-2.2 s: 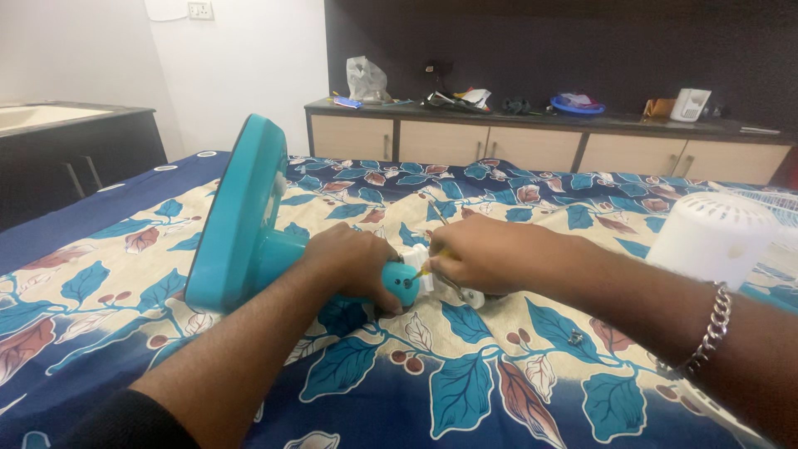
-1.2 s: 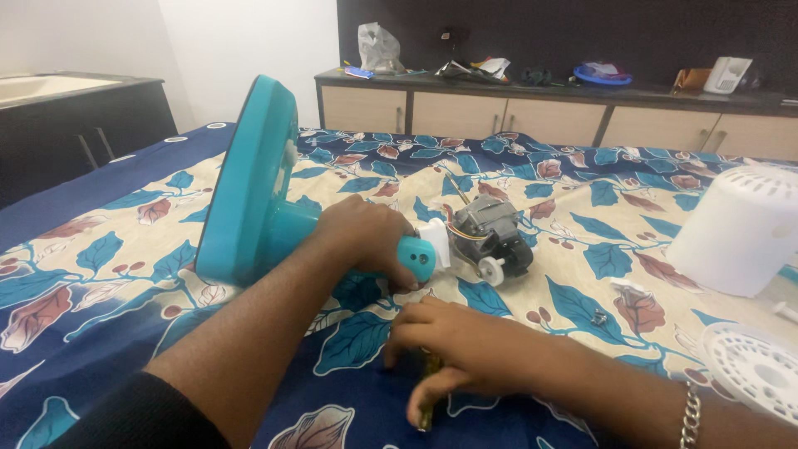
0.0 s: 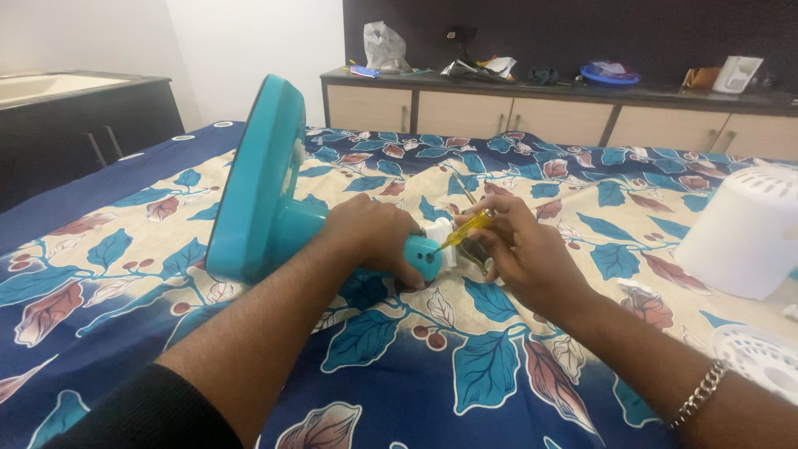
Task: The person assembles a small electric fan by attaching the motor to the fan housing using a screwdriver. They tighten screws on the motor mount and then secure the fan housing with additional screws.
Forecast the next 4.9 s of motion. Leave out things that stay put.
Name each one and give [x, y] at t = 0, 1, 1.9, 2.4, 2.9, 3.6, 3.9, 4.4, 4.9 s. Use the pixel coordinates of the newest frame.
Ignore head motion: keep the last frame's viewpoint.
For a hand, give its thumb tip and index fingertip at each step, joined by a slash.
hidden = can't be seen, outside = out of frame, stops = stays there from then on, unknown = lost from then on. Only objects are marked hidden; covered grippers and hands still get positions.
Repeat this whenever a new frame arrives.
left hand: [417, 297]/[410, 242] [430, 260]/[435, 249] [433, 256]/[444, 244] [435, 258]/[445, 242] [435, 261]/[436, 248] [437, 260]/[436, 247] [437, 255]/[445, 244] [439, 259]/[448, 238] [441, 259]/[445, 249]
right hand: [478, 232]/[477, 209] [456, 261]/[447, 227] [462, 230]/[437, 204] [464, 235]/[447, 204] [461, 235]/[439, 205] [461, 234]/[446, 207] [468, 235]/[449, 199] [466, 236]/[450, 202] [465, 228]/[450, 203]

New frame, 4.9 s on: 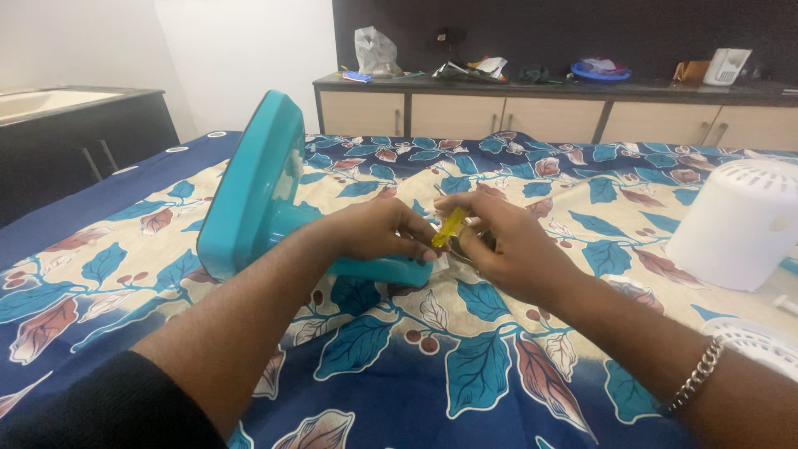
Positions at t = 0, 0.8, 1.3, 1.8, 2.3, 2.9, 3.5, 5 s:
teal fan stand with motor: [272, 221] [277, 224] [270, 224] [263, 234] [243, 225] [245, 225] [243, 212] [250, 216]
yellow screwdriver: [446, 231] [446, 229] [443, 241] [485, 237] [488, 255] [498, 275] [461, 269] [672, 264]
left hand: [434, 261]/[439, 251] [434, 271]/[433, 245] [415, 291]/[399, 207] [412, 297]/[398, 258] [411, 280]/[402, 237] [403, 289]/[400, 239] [402, 265]/[392, 232] [403, 279]/[404, 238]
right hand: [456, 230]/[440, 206] [451, 233]/[442, 205] [452, 227]/[433, 202] [481, 233]/[476, 210] [463, 266]/[461, 251] [485, 241]/[469, 251] [451, 276]/[435, 267] [638, 293]/[642, 285]

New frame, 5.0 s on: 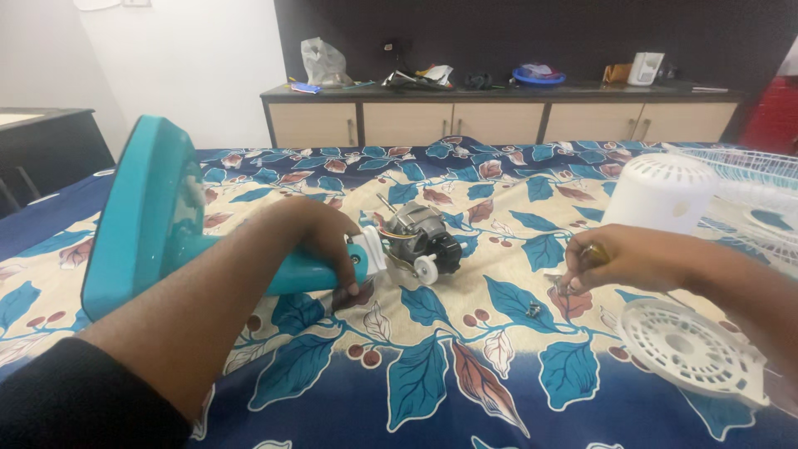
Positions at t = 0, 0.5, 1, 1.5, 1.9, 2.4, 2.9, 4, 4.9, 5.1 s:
teal fan stand with motor: [175, 243] [183, 238] [173, 236] [154, 233] [154, 231] [158, 229] [151, 232] [162, 243] stops
yellow screwdriver: [596, 256] [587, 261] [512, 257] [480, 261] [453, 264] [420, 267] hidden [418, 269] hidden hidden
metal bolt: [355, 259] [355, 259] [355, 259] [355, 259] [355, 259] [355, 259] [355, 259] [355, 259] [346, 282] [348, 279]
left hand: [346, 294]/[348, 251] [354, 285]/[367, 232] [350, 296]/[366, 232] [344, 300]/[368, 230] [346, 292]/[363, 242] [348, 288]/[359, 241] [350, 289]/[337, 258] [354, 308]/[335, 294] [347, 314]/[333, 303] [350, 316]/[338, 304]
right hand: [569, 286]/[573, 278] [563, 291]/[564, 283] [477, 283]/[483, 271] [416, 286]/[402, 237] [412, 287]/[407, 266] [414, 282]/[405, 270] [411, 277]/[400, 253] [398, 285]/[397, 270] [366, 297]/[369, 282] [365, 294]/[372, 279]

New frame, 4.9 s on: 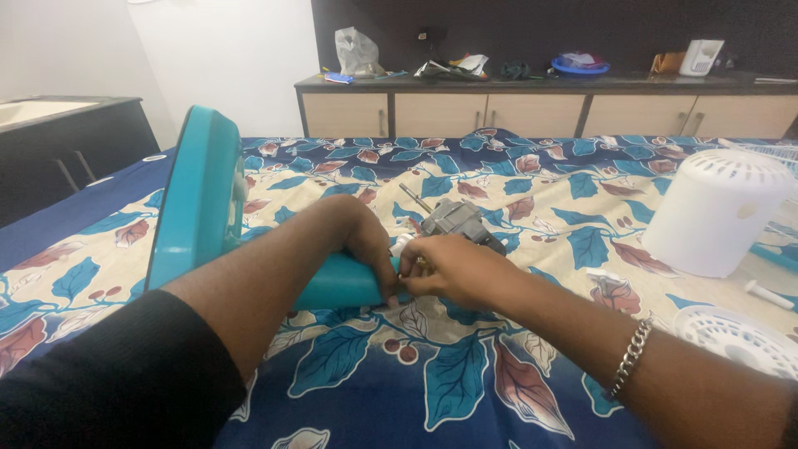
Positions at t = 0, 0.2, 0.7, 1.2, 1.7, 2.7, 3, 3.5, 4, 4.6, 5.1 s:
teal fan stand with motor: [214, 231] [217, 231] [212, 227] [219, 204] [259, 248] stops
yellow screwdriver: hidden hidden [524, 222] [682, 269] [709, 262] [563, 251] [510, 254] [493, 270] [488, 271] [480, 265] [453, 245]
metal bolt: [400, 276] [402, 273] [489, 234] [634, 293] [671, 276] [554, 244] [486, 247] [470, 259] [470, 262] [463, 259] [432, 235]
left hand: [387, 307]/[371, 295] [391, 309]/[375, 296] [382, 292]/[378, 248] [377, 261]/[386, 216] [618, 286]/[631, 282] [481, 244]/[480, 230] [458, 246]/[460, 232] [447, 261]/[451, 245] [447, 262]/[448, 251] [441, 253]/[444, 245] [417, 228]/[417, 217]
right hand: [407, 290]/[409, 276] [406, 288]/[412, 273] [497, 243]/[508, 239] [652, 294]/[646, 289] [661, 287]/[659, 276] [529, 252]/[518, 259] [479, 246]/[478, 240] [463, 266]/[463, 258] [461, 269]/[464, 257] [452, 262]/[457, 255] [425, 238]/[418, 239]

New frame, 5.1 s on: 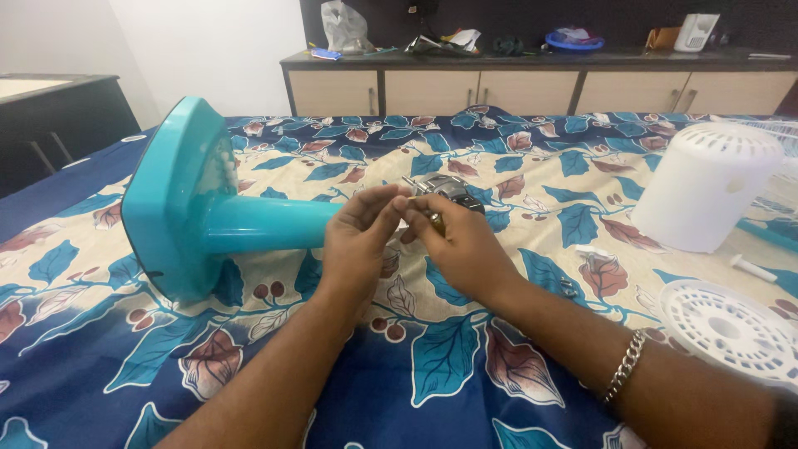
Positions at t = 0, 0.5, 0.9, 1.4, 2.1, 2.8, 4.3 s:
yellow screwdriver: [436, 220] [439, 212] [443, 215] [439, 218] [441, 217] [451, 215] [461, 208]
metal bolt: [408, 201] [407, 198] [408, 197] [408, 201] [408, 199] [413, 198] [426, 198]
left hand: [401, 203]/[401, 192] [395, 201]/[394, 190] [394, 203]/[382, 180] [397, 195]/[380, 175] [398, 198]/[380, 171] [390, 197]/[373, 176] [353, 55]/[374, 62]
right hand: [408, 212]/[402, 214] [408, 202]/[405, 217] [413, 205]/[406, 221] [413, 208]/[409, 229] [414, 210]/[407, 228] [426, 201]/[418, 216] [438, 197]/[434, 205]

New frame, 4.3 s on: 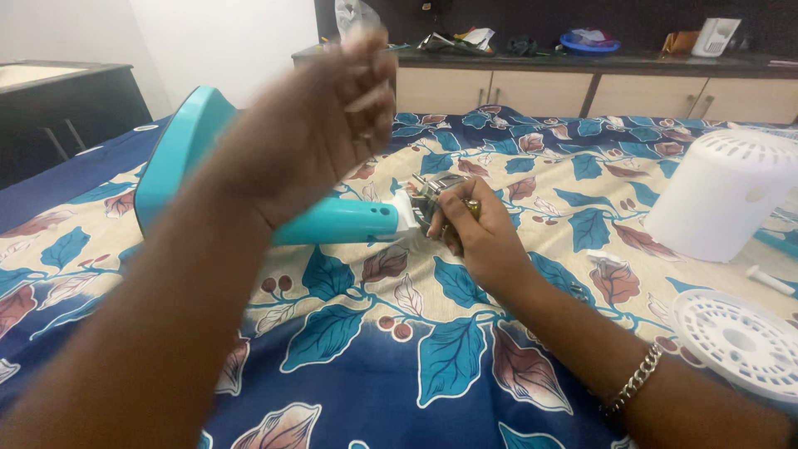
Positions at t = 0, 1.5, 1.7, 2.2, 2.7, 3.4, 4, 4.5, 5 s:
yellow screwdriver: [471, 208] [471, 208] [472, 209] [471, 211] [470, 221] [472, 226] [472, 232] stops
metal bolt: [435, 198] [437, 199] [437, 198] [435, 199] [430, 218] [428, 223] stops
left hand: [365, 53]/[386, 60] outside [403, 92]/[390, 99] [421, 197]/[431, 201] [418, 216]/[426, 213] [420, 230]/[422, 217] stops
right hand: [448, 197]/[444, 205] [448, 197]/[446, 209] [449, 199]/[444, 206] [438, 211]/[438, 196] [433, 225]/[438, 208] [438, 227]/[436, 228] [437, 232]/[437, 218] [436, 229]/[439, 232] [435, 232]/[440, 219]

